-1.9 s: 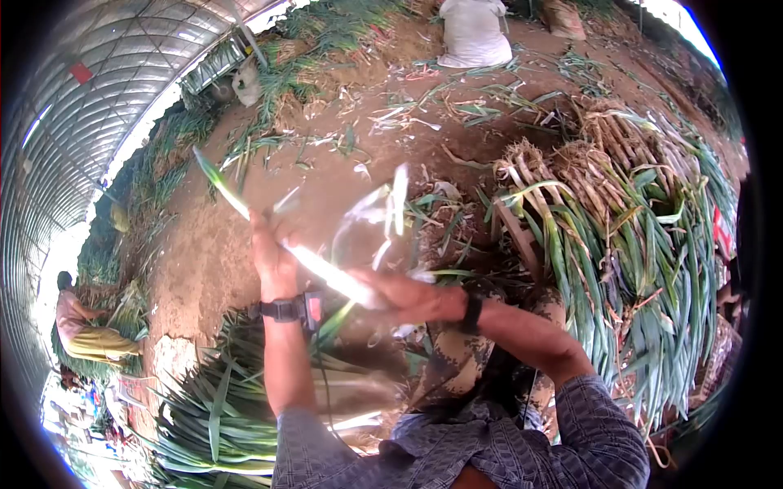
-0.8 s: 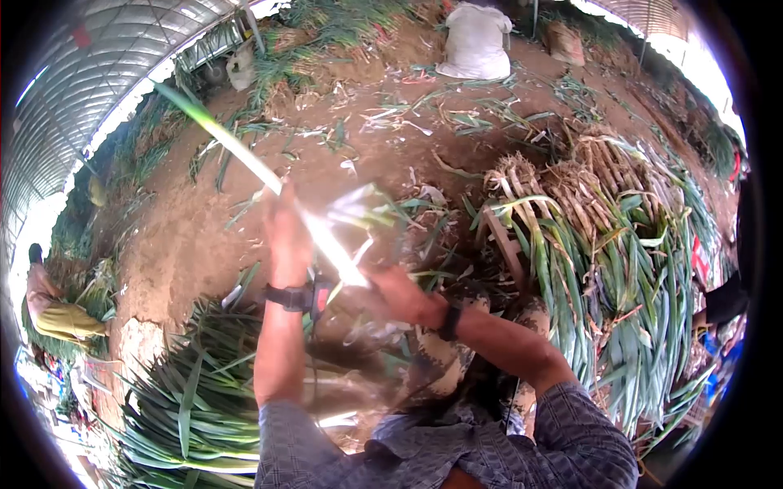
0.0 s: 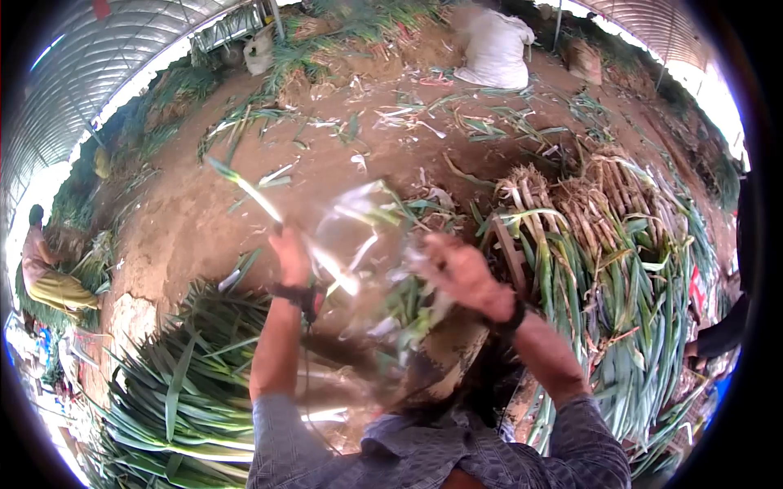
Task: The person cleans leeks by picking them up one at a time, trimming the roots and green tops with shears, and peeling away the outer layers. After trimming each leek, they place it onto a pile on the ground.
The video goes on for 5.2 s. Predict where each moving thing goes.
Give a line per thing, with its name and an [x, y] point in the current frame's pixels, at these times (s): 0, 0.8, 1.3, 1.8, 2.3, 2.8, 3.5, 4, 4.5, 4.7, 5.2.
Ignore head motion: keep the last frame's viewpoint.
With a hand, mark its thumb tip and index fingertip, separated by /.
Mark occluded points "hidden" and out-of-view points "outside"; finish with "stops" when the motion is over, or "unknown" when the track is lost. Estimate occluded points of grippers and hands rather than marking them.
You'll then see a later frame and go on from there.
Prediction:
peeled leek with short green top: [281, 222] [328, 226] [177, 336] hidden hidden hidden hidden hidden hidden hidden hidden
black-handled trimming tool: [591, 307] [591, 307] [591, 307] [591, 307] [596, 317] [606, 311] [565, 284] [595, 336] [597, 347] [591, 340] [566, 357]
slender leek: hidden hidden hidden hidden hidden hidden hidden hidden [546, 270] [549, 287] [538, 306]
left hand: [288, 213]/[289, 220] [338, 214]/[338, 218] [187, 336]/[189, 340] [236, 359]/[222, 348] [551, 282]/[550, 284] [582, 315]/[575, 311] [570, 295]/[569, 303] [554, 288]/[552, 282] [546, 266]/[541, 260] [550, 290]/[547, 286] [539, 323]/[537, 321]
right hand: [416, 271]/[422, 252] [371, 364]/[376, 361] [477, 279]/[475, 268] [548, 315]/[548, 307] [588, 345]/[594, 338] [597, 333]/[602, 324] [562, 318]/[587, 284] [593, 357]/[600, 345] [595, 368]/[603, 355] [589, 363]/[598, 347] [573, 375]/[575, 361]

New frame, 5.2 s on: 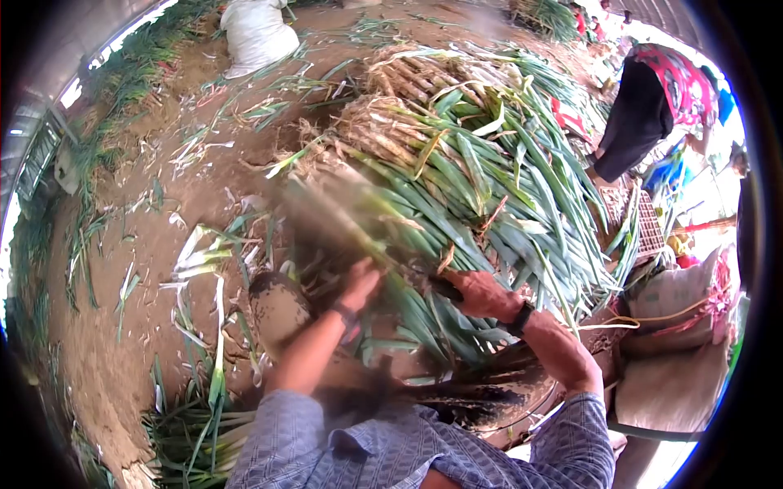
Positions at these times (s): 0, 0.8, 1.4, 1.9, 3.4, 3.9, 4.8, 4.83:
black-handled trimming tool: [433, 284] [420, 275] [361, 227] [397, 244] [449, 234] [461, 242] [463, 250] [461, 250]
slender leek: [373, 251] [368, 250] [352, 245] [348, 236] [425, 220] [450, 235] [448, 245] [445, 245]
left hand: [386, 266]/[385, 264] [390, 270]/[389, 267] [387, 266]/[388, 263] [367, 243]/[374, 247] [361, 190]/[383, 207] [358, 182]/[377, 224] [378, 208]/[397, 234] [376, 209]/[396, 233]
right hand: [455, 295]/[447, 281] [442, 292]/[436, 276] [373, 238]/[375, 226] [409, 264]/[411, 247] [453, 264]/[456, 235] [459, 266]/[465, 239] [461, 276]/[464, 249] [461, 277]/[463, 249]

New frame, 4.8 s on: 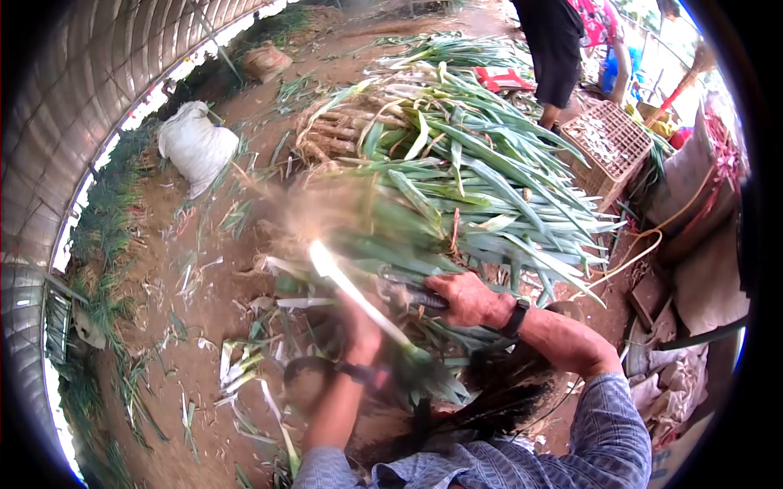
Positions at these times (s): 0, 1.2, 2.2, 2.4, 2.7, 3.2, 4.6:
black-handled trimming tool: [417, 296] [422, 303] [377, 272] [386, 273] [401, 281] [448, 296] [435, 308]
slender leek: [377, 317] [314, 316] [289, 432] stops
thin curved leek: hidden hidden hidden hidden [353, 280] [385, 292] [408, 315]
left hand: [336, 288]/[366, 298] [244, 287]/[275, 294] [287, 296]/[292, 302] [328, 278]/[333, 279] [335, 272]/[337, 273] [372, 292]/[379, 292] [371, 297]/[376, 296]
right hand: [439, 312]/[429, 286] [443, 322]/[431, 304] [398, 284]/[397, 272] [401, 285]/[400, 274] [415, 288]/[415, 280] [466, 302]/[459, 293] [449, 319]/[442, 305]

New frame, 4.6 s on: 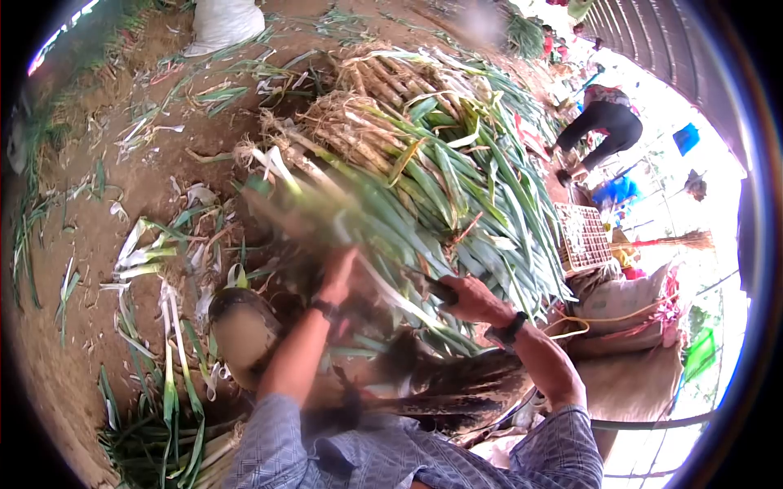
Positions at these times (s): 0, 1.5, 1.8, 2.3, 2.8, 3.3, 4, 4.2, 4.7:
black-handled trimming tool: [433, 287] [489, 285] [430, 265] [424, 259] [444, 268] [456, 278] [432, 265] [414, 250] [385, 225]
thin curved leek: [377, 281] [157, 194] [68, 232] [148, 348] stops
thick leafy leek: hidden hidden hidden [341, 205] [352, 202] [373, 203] [377, 233] [369, 235] [369, 233]
left hand: [359, 247]/[362, 248] [87, 114]/[102, 125] [71, 218]/[64, 222] [327, 213]/[328, 210] [339, 191]/[336, 192] [367, 198]/[366, 192] [368, 229]/[369, 219] [371, 242]/[369, 229] [367, 223]/[367, 226]
right hand: [443, 303]/[441, 288] [495, 306]/[493, 291] [448, 284]/[444, 273] [446, 276]/[441, 266] [456, 285]/[452, 270] [464, 290]/[461, 276] [443, 283]/[440, 265] [426, 267]/[424, 253] [391, 238]/[393, 227]

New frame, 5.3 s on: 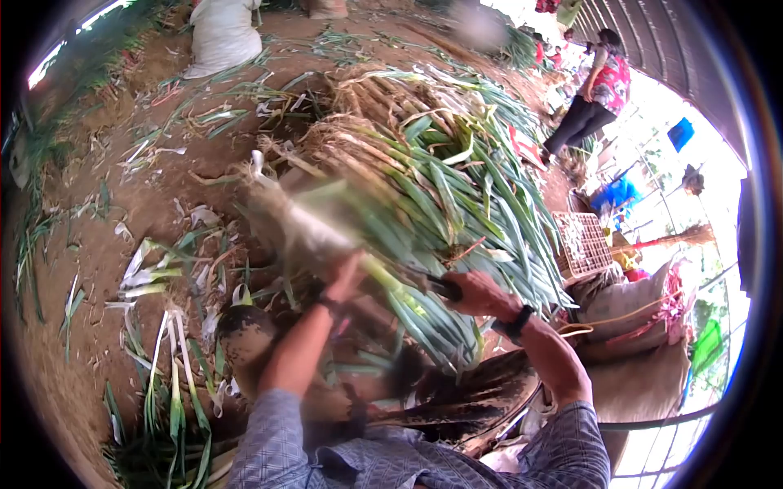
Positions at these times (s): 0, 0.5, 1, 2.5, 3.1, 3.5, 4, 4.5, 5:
black-handled trimming tool: [437, 285] [437, 284] [435, 279] [448, 293] [420, 277] [434, 297] [437, 279] [438, 270] [438, 270]
thick leafy leek: [367, 263] [376, 262] [358, 274] [185, 215] [145, 344] [165, 360] stops
long leek: hidden hidden hidden hidden hidden [345, 232] [334, 230] [367, 226] [367, 229]
left hand: [363, 252]/[360, 248] [375, 234]/[385, 238] [363, 243]/[357, 264] [103, 146]/[140, 154] [156, 249]/[154, 250] [348, 234]/[349, 234] [299, 195]/[298, 199] [351, 208]/[358, 212] [352, 214]/[367, 217]
right hand: [450, 299]/[445, 285] [447, 298]/[445, 277] [446, 291]/[443, 272] [457, 310]/[454, 297] [430, 297]/[426, 281] [443, 313]/[438, 295] [448, 297]/[443, 279] [448, 288]/[446, 267] [445, 287]/[443, 265]

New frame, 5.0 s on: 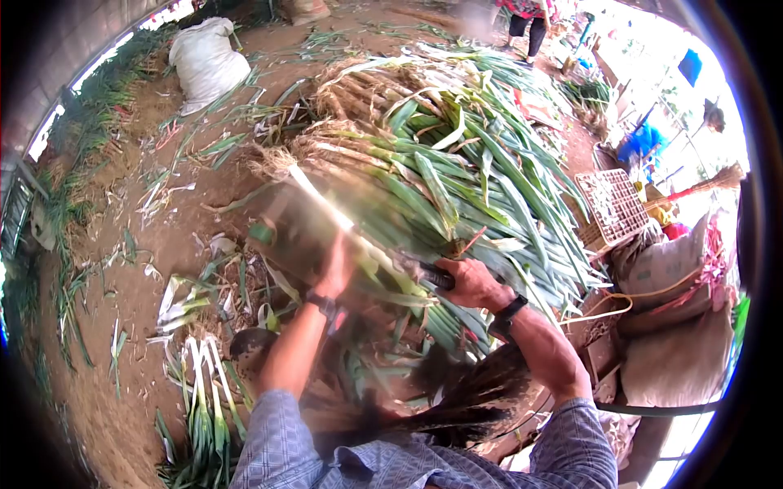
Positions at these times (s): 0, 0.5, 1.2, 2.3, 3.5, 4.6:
black-handled trimming tool: [432, 274] [441, 278] [435, 276] [433, 266] [407, 272] [447, 280]
long leek: [357, 238] [356, 249] [367, 263] [368, 247] [369, 249] [109, 262]
left hand: [337, 227]/[357, 225] [337, 231]/[343, 232] [349, 251]/[344, 248] [358, 234]/[361, 238] [357, 240]/[357, 242] [70, 209]/[79, 225]
right hand: [442, 292]/[438, 267] [451, 297]/[446, 275] [445, 297]/[442, 276] [439, 284]/[435, 260] [419, 285]/[413, 262] [462, 305]/[454, 280]

